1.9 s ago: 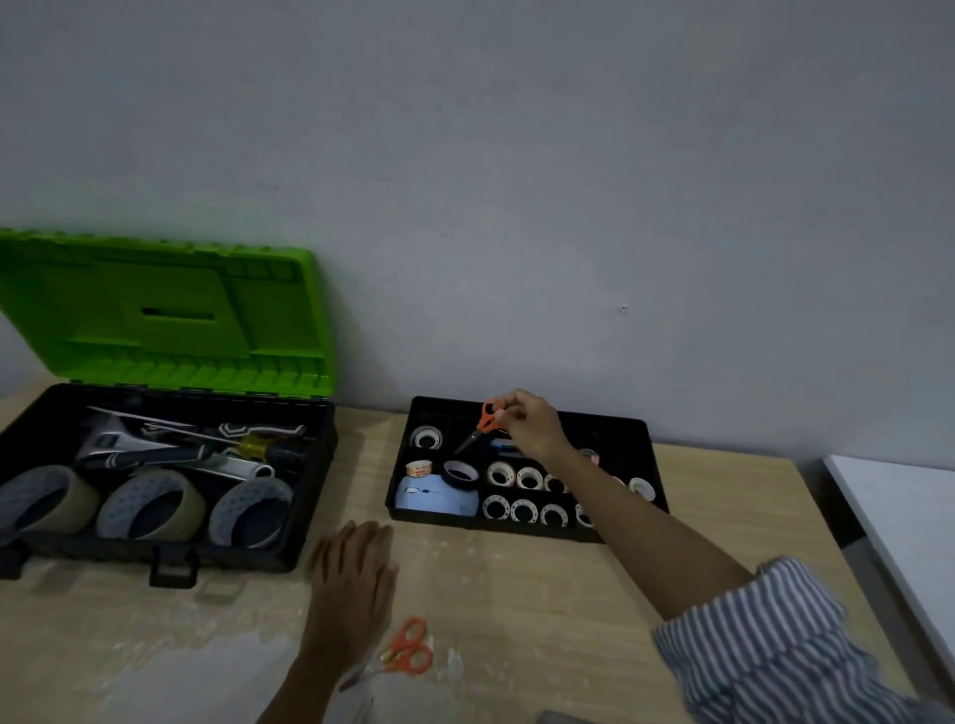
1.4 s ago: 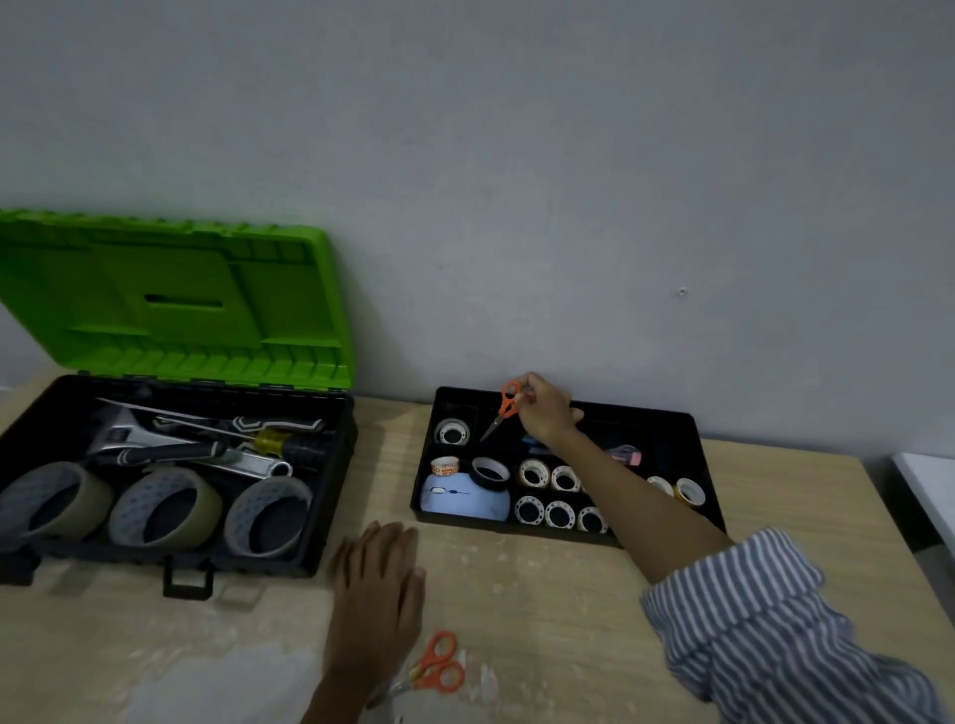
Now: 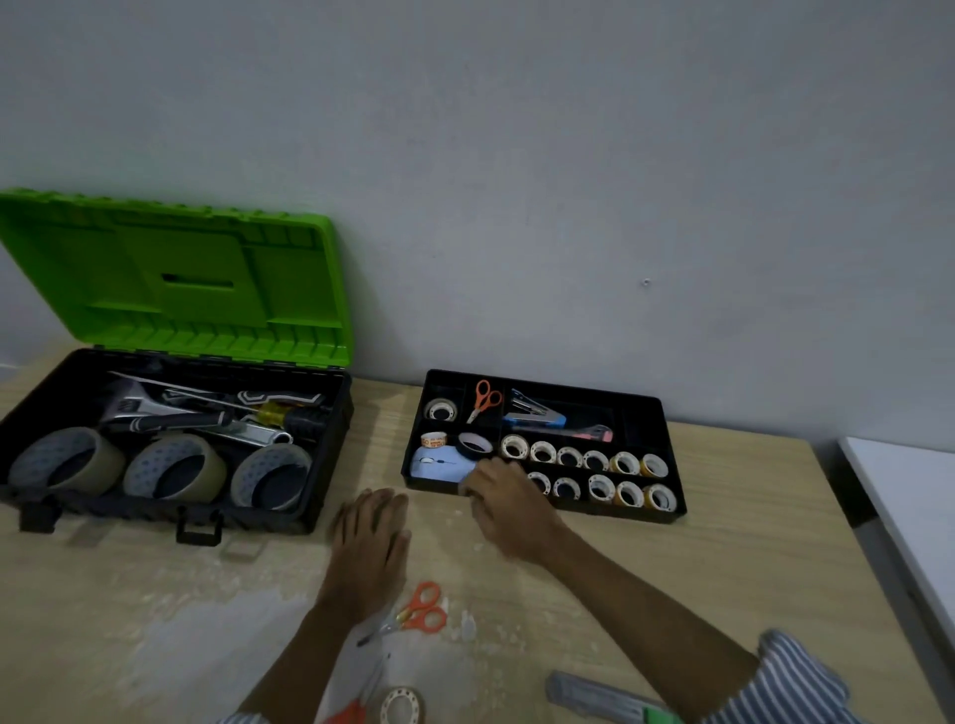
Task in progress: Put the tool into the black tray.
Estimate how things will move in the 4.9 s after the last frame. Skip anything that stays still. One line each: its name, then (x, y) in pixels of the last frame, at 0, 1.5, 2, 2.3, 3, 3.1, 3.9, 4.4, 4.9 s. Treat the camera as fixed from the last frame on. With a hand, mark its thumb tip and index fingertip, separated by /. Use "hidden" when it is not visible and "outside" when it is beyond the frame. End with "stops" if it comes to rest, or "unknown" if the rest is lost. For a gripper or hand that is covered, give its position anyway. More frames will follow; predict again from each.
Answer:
small orange scissors: (413, 615) (485, 392) (484, 394) (479, 399) (487, 398) stops
small tape roll: (400, 708) (400, 708) (400, 708) (400, 708) (400, 708) (400, 708) (401, 706) (457, 564) (519, 469)
left hand: (403, 528)/(399, 506) (387, 544)/(390, 529) (384, 547)/(392, 524) (384, 548)/(391, 523) (384, 545)/(388, 517) (382, 557)/(393, 525) outside/(428, 667) (461, 586)/(462, 548) (531, 477)/(516, 446)
right hand: (478, 495)/(465, 490) (498, 379)/(490, 397) (499, 384)/(490, 373) (488, 385)/(484, 378) (510, 446)/(495, 412) (516, 473)/(501, 444) (541, 631)/(521, 610) (597, 611)/(577, 568) (585, 694)/(622, 651)

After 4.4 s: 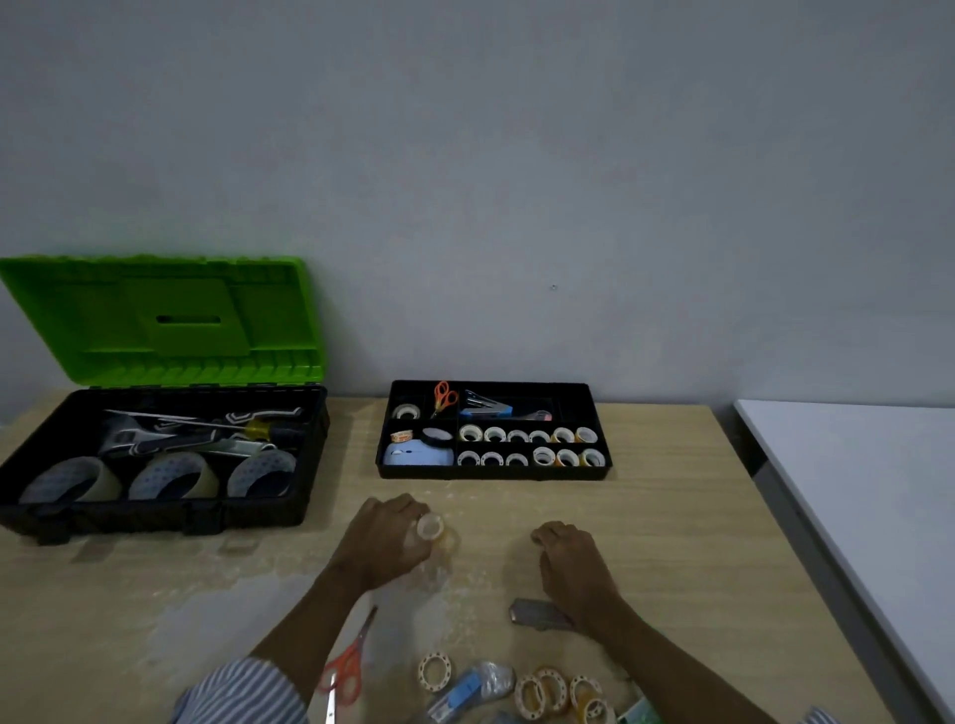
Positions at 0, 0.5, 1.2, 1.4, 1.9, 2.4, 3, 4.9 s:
small tape roll: (430, 527) (477, 451) stops
small tape roll: (434, 672) (434, 672) (434, 672) (434, 672) (434, 672) (449, 644) (506, 446) (496, 456)
small tape roll: (531, 696) (531, 696) (531, 696) (531, 696) (531, 696) (531, 696) (531, 696) (526, 620)
left hand: (433, 538)/(432, 512) (486, 452)/(472, 431) (481, 450)/(472, 458) (470, 458)/(470, 457) (407, 553)/(392, 524) (396, 571)/(359, 528) (397, 571)/(361, 528) (399, 569)/(368, 530)
right hand: (546, 546)/(529, 519) (542, 613)/(568, 572) (535, 604)/(554, 579) (541, 541)/(547, 539) (493, 606)/(478, 600) (463, 620)/(465, 621) (524, 441)/(527, 452) (529, 609)/(533, 605)

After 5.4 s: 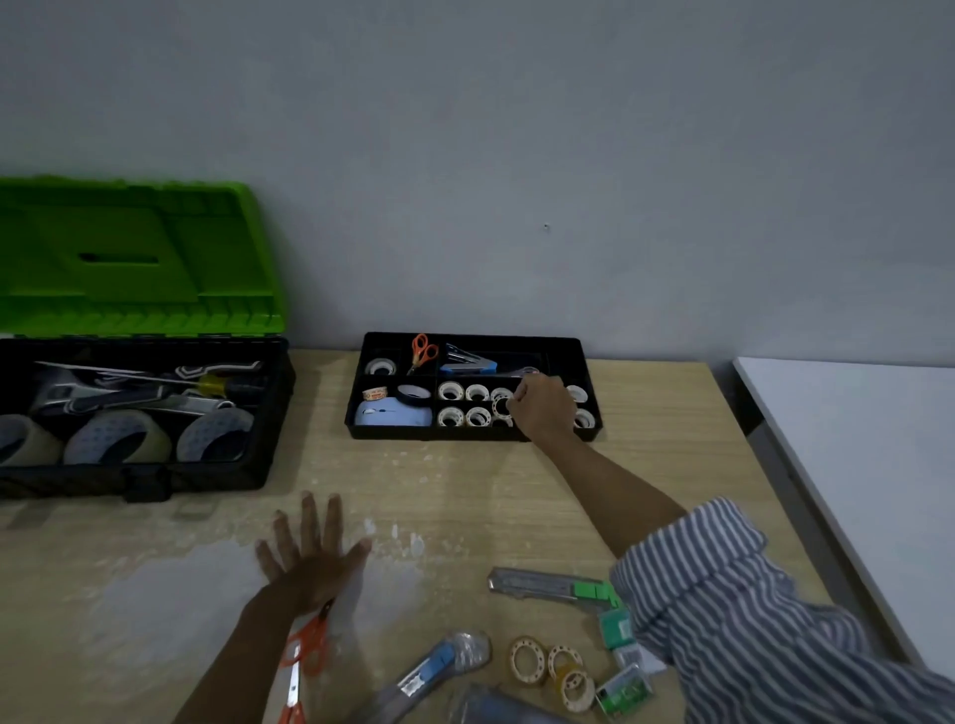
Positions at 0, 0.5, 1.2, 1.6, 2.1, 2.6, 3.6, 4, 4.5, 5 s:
small tape roll: (527, 660) (527, 660) (527, 660) (529, 643) (530, 393) (507, 389) stops
small tape roll: (564, 661) (564, 661) (564, 661) (564, 661) (564, 661) (564, 661) (564, 661) (564, 660) (546, 534) (532, 381)
left hand: (366, 539)/(331, 494) (366, 540)/(332, 493) (366, 539)/(331, 495) (375, 524)/(334, 492) (419, 513)/(339, 478) (413, 513)/(337, 480) (424, 522)/(346, 477) (422, 521)/(346, 478) (429, 521)/(351, 488) (418, 513)/(348, 478)
right hand: (519, 399)/(524, 395) (513, 420)/(500, 415) (520, 632)/(507, 613) (529, 615)/(520, 614) (541, 392)/(542, 392) (521, 379)/(521, 380) (550, 598)/(529, 593) (566, 641)/(549, 628) (542, 522)/(535, 515) (545, 374)/(542, 374)

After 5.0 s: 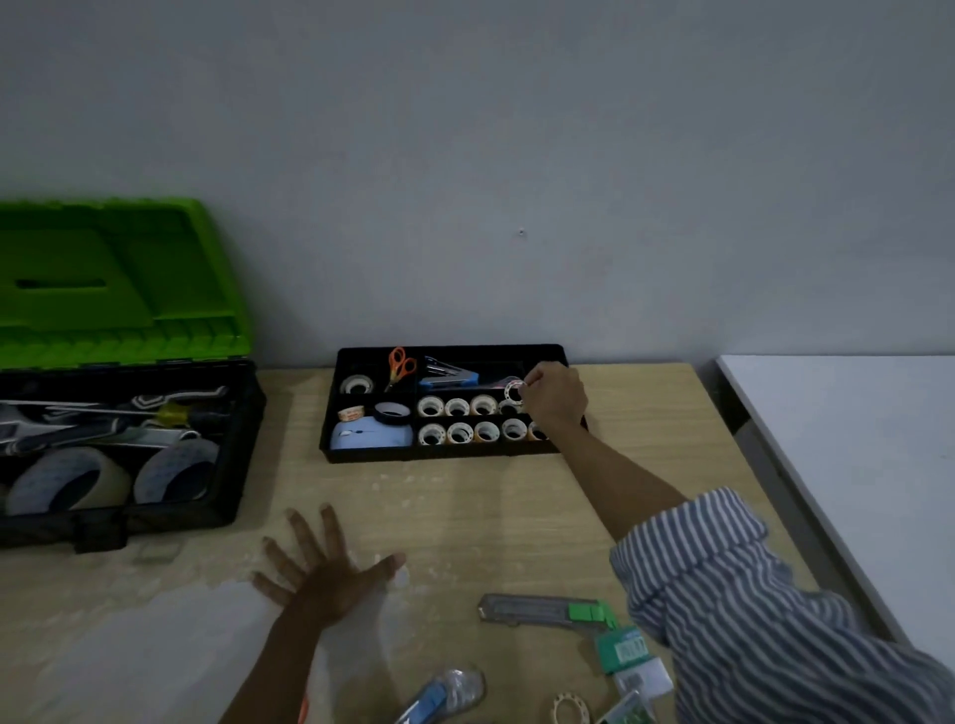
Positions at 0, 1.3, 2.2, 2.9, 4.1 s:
small tape roll: (570, 711) (567, 715) (480, 436) (394, 404) (395, 414)
left hand: (401, 542)/(325, 505) (410, 558)/(331, 515) (417, 556)/(328, 504) (410, 553)/(314, 502) (420, 549)/(327, 505)
right hand: (528, 385)/(524, 384) (572, 691)/(557, 673) (487, 434)/(489, 432) (409, 382)/(411, 380) (549, 620)/(550, 579)

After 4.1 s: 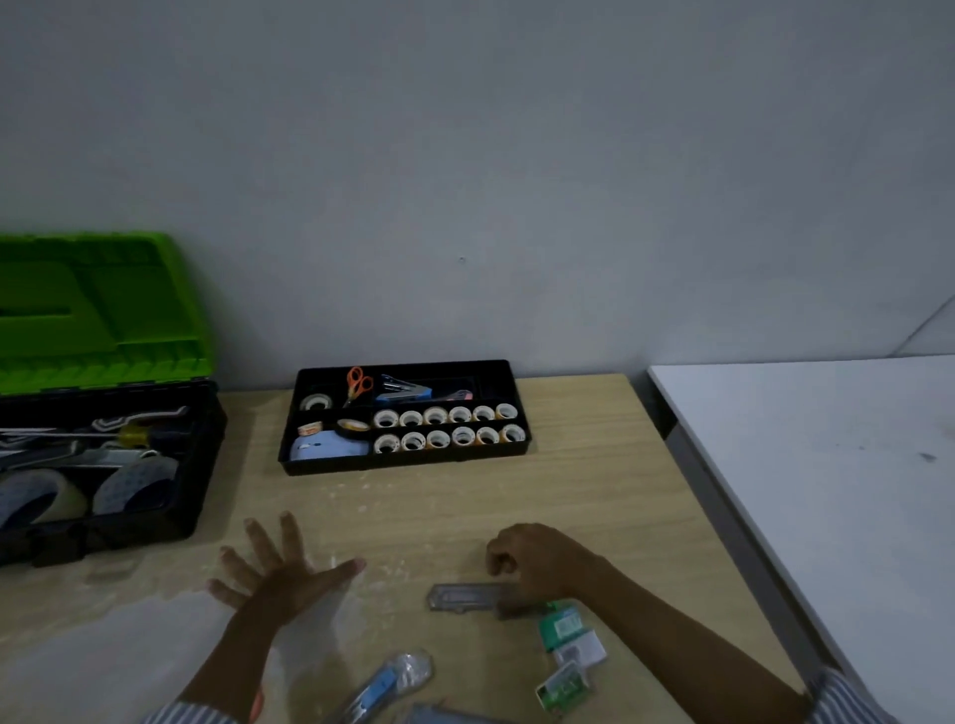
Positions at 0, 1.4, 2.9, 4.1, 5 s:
green and gray utility knife: (485, 597) (419, 377) (433, 381) stops
small teal box: (563, 625) hidden (541, 605) (491, 395) (494, 396)
left hand: (375, 546)/(286, 511) (375, 557)/(263, 516) (379, 558)/(288, 504) (369, 558)/(277, 509) (405, 537)/(298, 508)
right hand: (495, 603)/(497, 568) (447, 381)/(438, 372) (533, 623)/(536, 590) (490, 387)/(497, 396) (541, 537)/(538, 533)

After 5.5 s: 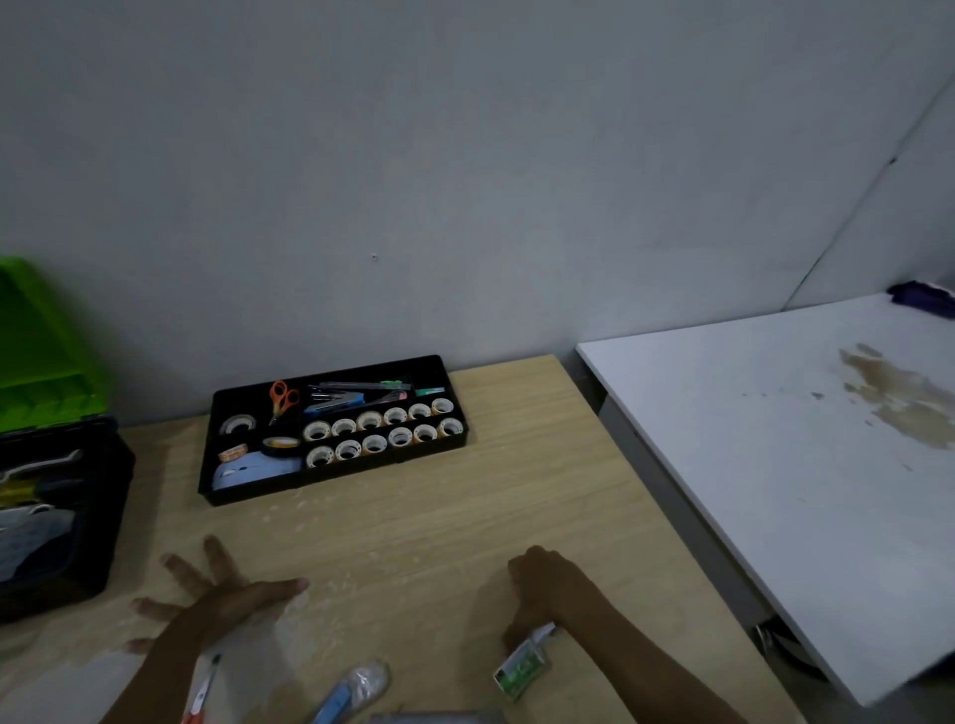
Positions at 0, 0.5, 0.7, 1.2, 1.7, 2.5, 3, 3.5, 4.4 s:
small white box: (540, 634) (445, 440) (435, 364) (425, 377) (425, 387) stops
small green and white box: (521, 670) (521, 670) (521, 670) (521, 670) (521, 670) (521, 670) (521, 670) (501, 658) (427, 366)
right hand: (505, 640)/(530, 596) (436, 440)/(454, 445) (413, 371)/(434, 376) (410, 375)/(429, 377) (430, 379)/(432, 376) (444, 449)/(442, 442) (516, 618)/(483, 604) (521, 649)/(486, 628) (439, 373)/(433, 357)

